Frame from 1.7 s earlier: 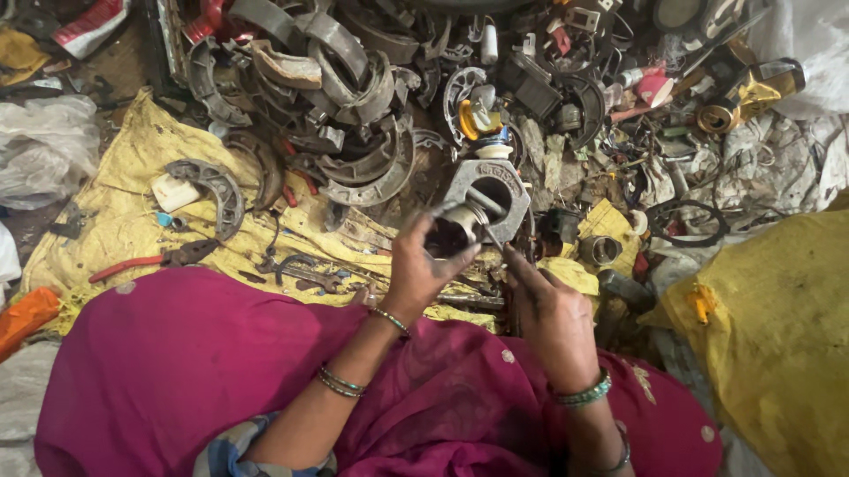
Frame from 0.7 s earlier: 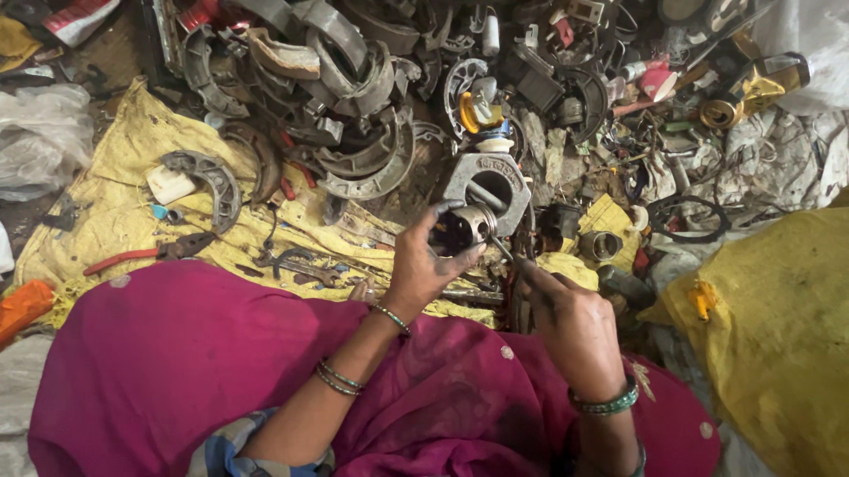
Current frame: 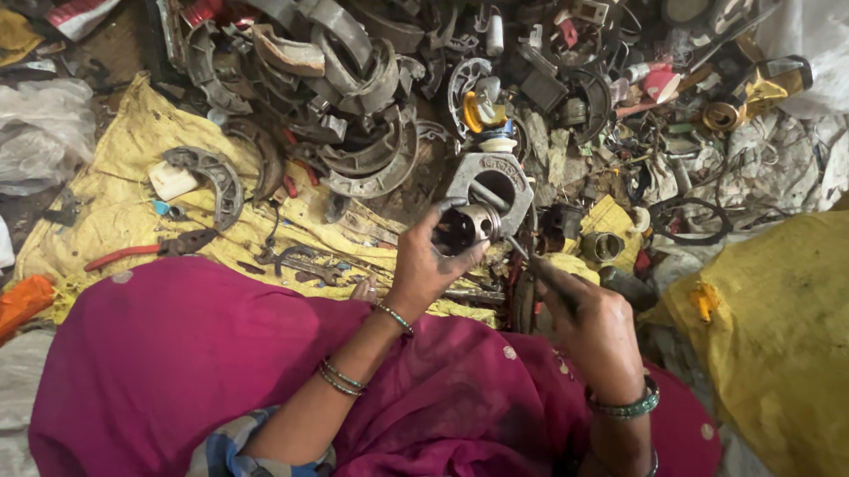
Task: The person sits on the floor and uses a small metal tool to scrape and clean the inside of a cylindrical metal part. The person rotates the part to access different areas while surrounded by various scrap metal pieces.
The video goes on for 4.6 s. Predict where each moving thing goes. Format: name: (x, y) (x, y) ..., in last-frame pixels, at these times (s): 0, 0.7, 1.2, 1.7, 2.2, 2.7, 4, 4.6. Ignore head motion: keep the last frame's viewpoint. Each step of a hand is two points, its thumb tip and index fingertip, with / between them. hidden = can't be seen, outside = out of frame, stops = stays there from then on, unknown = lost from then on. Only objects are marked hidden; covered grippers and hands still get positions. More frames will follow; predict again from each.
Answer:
small cylindrical metal piston: (464, 228) (481, 246) (470, 230) (471, 229) (483, 238) (460, 224) (470, 221) (469, 221)
dark-handled screwdriver: (533, 264) (526, 255) (540, 259) (524, 264) (562, 244) (528, 260) (537, 258) (523, 255)
left hand: (488, 249)/(466, 210) (502, 264)/(486, 217) (492, 252)/(473, 210) (489, 250)/(471, 210) (499, 259)/(485, 212) (486, 241)/(466, 209) (491, 246)/(467, 197) (487, 246)/(464, 199)
right hand: (548, 291)/(543, 262) (531, 278)/(530, 249) (549, 283)/(547, 256) (539, 290)/(529, 257) (556, 259)/(558, 233) (537, 280)/(530, 247) (549, 271)/(546, 249) (545, 284)/(532, 247)

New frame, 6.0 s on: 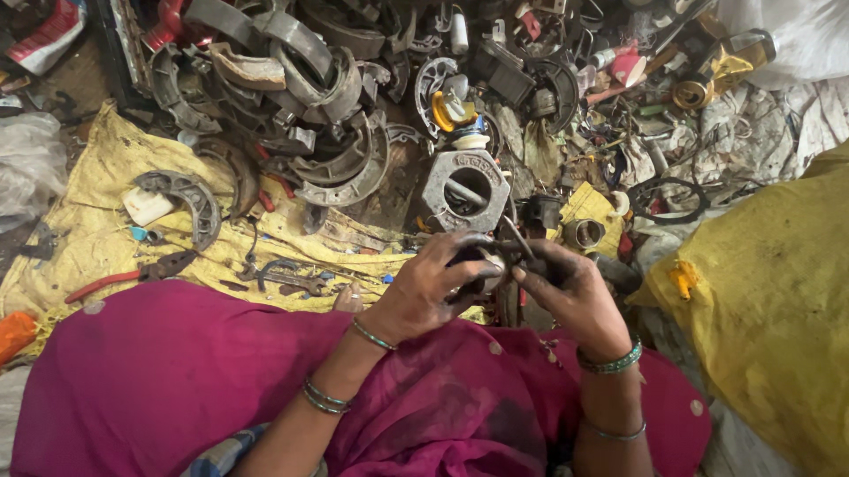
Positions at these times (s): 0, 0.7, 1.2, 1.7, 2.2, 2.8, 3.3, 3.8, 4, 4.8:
small cylindrical metal piston: (476, 266) (485, 282) (487, 285) (480, 278) (477, 276) (472, 272) (450, 242) (453, 246) stops
dark-handled screwdriver: (527, 252) (524, 265) (526, 266) (521, 264) (525, 255) (514, 250) (526, 245) (520, 253) (512, 253) (504, 255)
left hand: (480, 300)/(496, 265) (459, 300)/(504, 283) (474, 320)/(507, 278) (472, 312)/(495, 264) (480, 307)/(486, 249) (492, 303)/(482, 245) (474, 264)/(449, 219) (475, 267)/(438, 225) (475, 268)/(440, 229) (473, 259)/(444, 216)
right hand: (517, 276)/(512, 249) (516, 297)/(519, 268) (517, 297)/(516, 271) (513, 291)/(515, 272) (511, 279)/(506, 257) (510, 262)/(498, 243) (507, 268)/(506, 250) (489, 258)/(491, 245) (489, 259)/(490, 249) (495, 266)/(501, 260)

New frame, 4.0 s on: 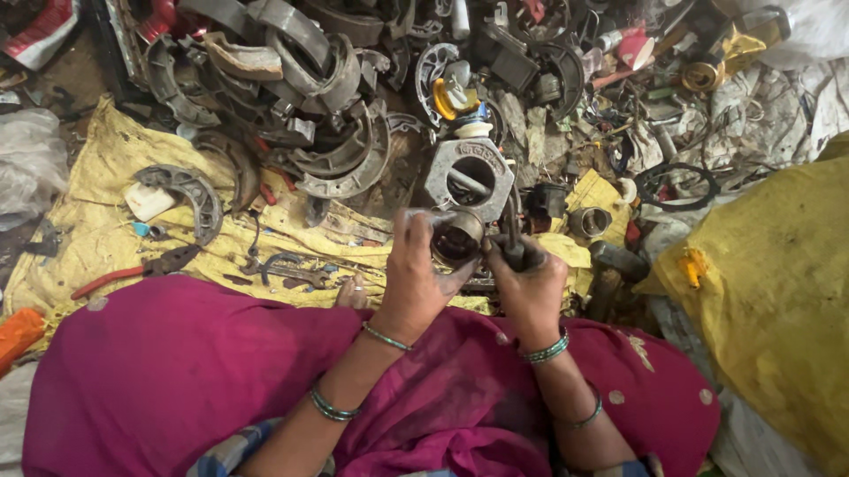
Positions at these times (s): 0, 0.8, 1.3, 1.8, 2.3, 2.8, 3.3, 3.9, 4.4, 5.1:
small cylindrical metal piston: (456, 237) (457, 237) (438, 228) (449, 237) (459, 240) (465, 241) (439, 218) (464, 241) (462, 250) (463, 260)
dark-handled screwdriver: (513, 241) (505, 243) (537, 248) (522, 249) (515, 238) (514, 243) (532, 229) (511, 239) (500, 245) (492, 246)
left hand: (476, 257)/(440, 217) (473, 247)/(443, 203) (470, 254)/(431, 200) (478, 264)/(440, 205) (483, 271)/(459, 207) (477, 277)/(461, 211) (442, 237)/(433, 198) (456, 259)/(459, 225) (468, 285)/(460, 225) (461, 297)/(473, 231)
right hand: (490, 248)/(491, 238) (496, 254)/(502, 249) (502, 241)/(501, 229) (489, 244)/(492, 231) (496, 248)/(495, 241) (501, 258)/(503, 250) (502, 236)/(496, 226) (481, 266)/(485, 212) (506, 259)/(490, 232) (481, 269)/(475, 234)

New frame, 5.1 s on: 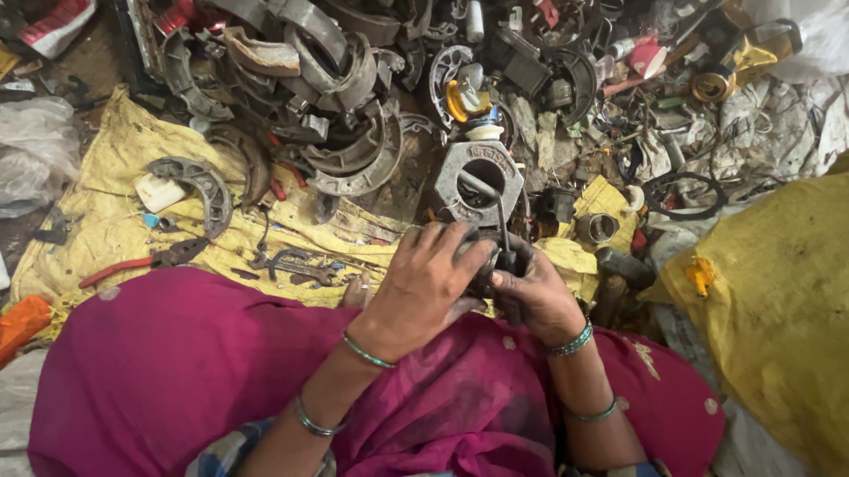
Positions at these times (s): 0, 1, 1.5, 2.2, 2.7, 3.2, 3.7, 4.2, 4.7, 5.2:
small cylindrical metal piston: (478, 265) (469, 271) (467, 275) (481, 283) (477, 291) (472, 294) (500, 253) (504, 257) (474, 238) (478, 246)
dark-handled screwdriver: (505, 252) (489, 255) (485, 265) (499, 269) (495, 277) (491, 276) (505, 242) (508, 241) (557, 233) (565, 258)
left hand: (474, 302)/(489, 237) (462, 303)/(483, 250) (464, 322)/(477, 257) (474, 328)/(491, 271) (466, 335)/(493, 273) (467, 342)/(477, 273) (491, 290)/(475, 245) (494, 286)/(491, 227) (482, 271)/(474, 214) (474, 281)/(475, 210)
right hand: (495, 275)/(488, 240) (474, 276)/(470, 253) (483, 286)/(469, 253) (502, 296)/(475, 256) (493, 308)/(466, 262) (484, 303)/(464, 264) (532, 257)/(501, 247) (535, 253)/(497, 257) (547, 242)/(539, 222) (553, 259)/(551, 239)

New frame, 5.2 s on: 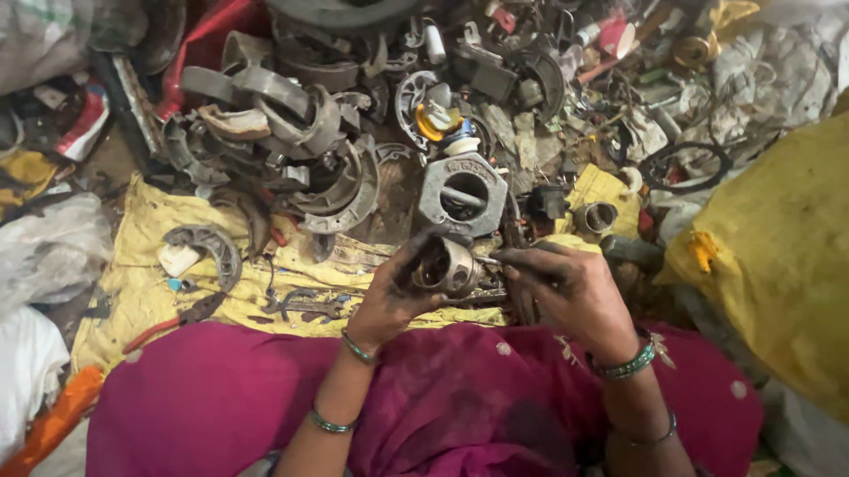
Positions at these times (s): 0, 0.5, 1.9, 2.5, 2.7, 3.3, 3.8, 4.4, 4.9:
small cylindrical metal piston: (444, 266) (444, 265) (444, 258) (436, 249) (442, 252) (433, 252) (431, 246) (470, 263) (483, 267)
dark-handled screwdriver: (523, 268) (517, 267) (511, 269) (512, 270) (509, 268) (490, 276) (465, 293) hidden hidden
left hand: (445, 302)/(436, 232) (450, 299)/(441, 237) (455, 290)/(442, 235) (449, 276)/(428, 224) (454, 280)/(434, 228) (452, 270)/(428, 235) (445, 259)/(425, 236) (475, 293)/(446, 237) (483, 303)/(455, 241)
right hand: (511, 271)/(505, 251) (512, 274)/(506, 255) (501, 275)/(509, 270) (497, 273)/(508, 264) (493, 271)/(504, 263) (491, 279)/(494, 281) (474, 297)/(476, 299) (488, 257)/(479, 248) (496, 271)/(488, 257)

